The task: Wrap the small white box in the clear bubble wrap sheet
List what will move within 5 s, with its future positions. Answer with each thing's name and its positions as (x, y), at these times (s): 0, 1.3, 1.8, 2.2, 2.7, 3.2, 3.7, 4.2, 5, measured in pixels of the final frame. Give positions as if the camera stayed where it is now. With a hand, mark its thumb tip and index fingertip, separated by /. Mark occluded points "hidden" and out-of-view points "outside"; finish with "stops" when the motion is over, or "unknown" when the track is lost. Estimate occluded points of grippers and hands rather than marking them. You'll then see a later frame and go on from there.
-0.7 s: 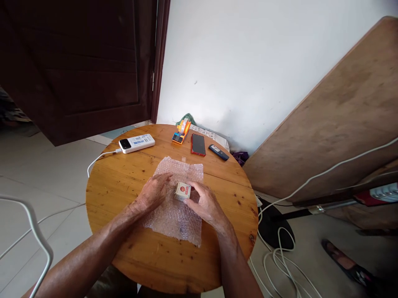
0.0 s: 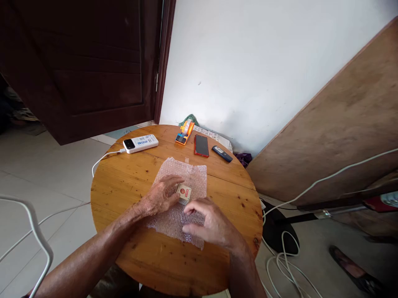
clear bubble wrap sheet: (179, 202) (182, 183) (182, 183) (187, 186) (185, 185) (182, 181) (177, 180) (191, 181) (192, 189)
left hand: (175, 194)/(185, 182) (177, 187)/(175, 170) (172, 186)/(176, 177) (179, 189)/(181, 187) (181, 191)/(182, 189) (172, 184)/(174, 175) (161, 183)/(155, 188) (179, 189)/(178, 189) (179, 201)/(186, 201)
right hand: (185, 226)/(185, 217) (194, 186)/(190, 188) (193, 186)/(188, 183) (192, 190)/(186, 192) (199, 186)/(193, 183) (184, 197)/(179, 194) (178, 200)/(173, 191) (178, 201)/(176, 191) (203, 200)/(206, 187)

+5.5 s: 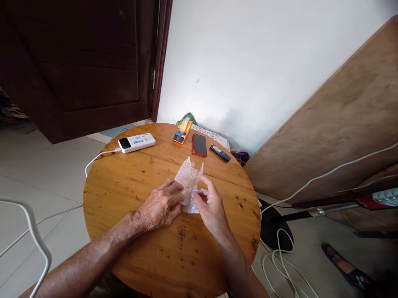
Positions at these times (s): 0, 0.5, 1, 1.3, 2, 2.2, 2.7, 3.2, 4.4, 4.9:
clear bubble wrap sheet: (188, 185) (185, 181) (185, 181) (185, 181) (184, 185) (185, 186) (185, 185) (185, 185) (180, 199) (177, 203)
left hand: (177, 204)/(186, 203) (177, 205)/(185, 208) (180, 197)/(181, 199) (177, 196)/(177, 197) (178, 199)/(179, 201) (177, 199)/(179, 200) (178, 199)/(179, 201) (179, 200)/(190, 193) (181, 201)/(184, 184) (176, 201)/(178, 195)
right hand: (193, 192)/(197, 177) (190, 196)/(189, 180) (184, 202)/(185, 179) (186, 206)/(187, 179) (194, 179)/(188, 180) (193, 178)/(188, 177) (195, 173)/(193, 160) (194, 175)/(191, 172) (185, 208)/(180, 197) (181, 209)/(177, 199)

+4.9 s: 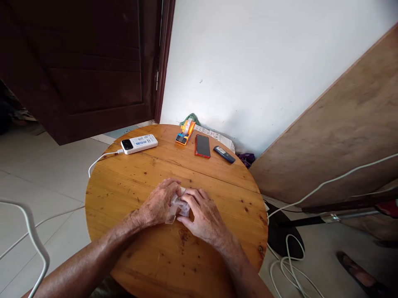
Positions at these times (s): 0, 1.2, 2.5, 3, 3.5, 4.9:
clear bubble wrap sheet: (178, 206) (184, 198) (187, 203) (184, 205) (182, 202) (182, 201)
left hand: (178, 204)/(179, 198) (180, 199)/(181, 194) (182, 208)/(191, 191) (187, 198)/(189, 190) (182, 196)/(182, 187) (180, 196)/(184, 182)
right hand: (183, 213)/(179, 202) (183, 211)/(186, 181) (194, 197)/(191, 189) (192, 192)/(187, 196) (184, 199)/(182, 191) (191, 187)/(184, 189)

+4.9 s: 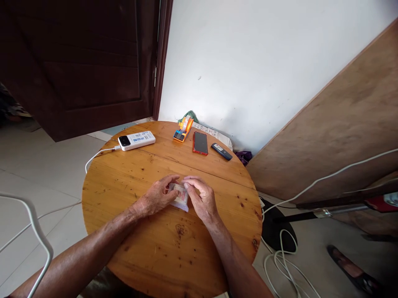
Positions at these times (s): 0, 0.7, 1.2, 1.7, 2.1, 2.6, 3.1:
left hand: (177, 191)/(181, 179) (174, 190)/(180, 185) (173, 189)/(178, 183) (174, 188)/(178, 183) (173, 188)/(178, 184) (169, 182)/(172, 177) (173, 187)/(175, 184)
right hand: (188, 183)/(181, 185) (186, 196)/(181, 197) (186, 195)/(180, 194) (188, 196)/(182, 191) (188, 196)/(183, 187) (193, 191)/(189, 188) (182, 204)/(180, 180)

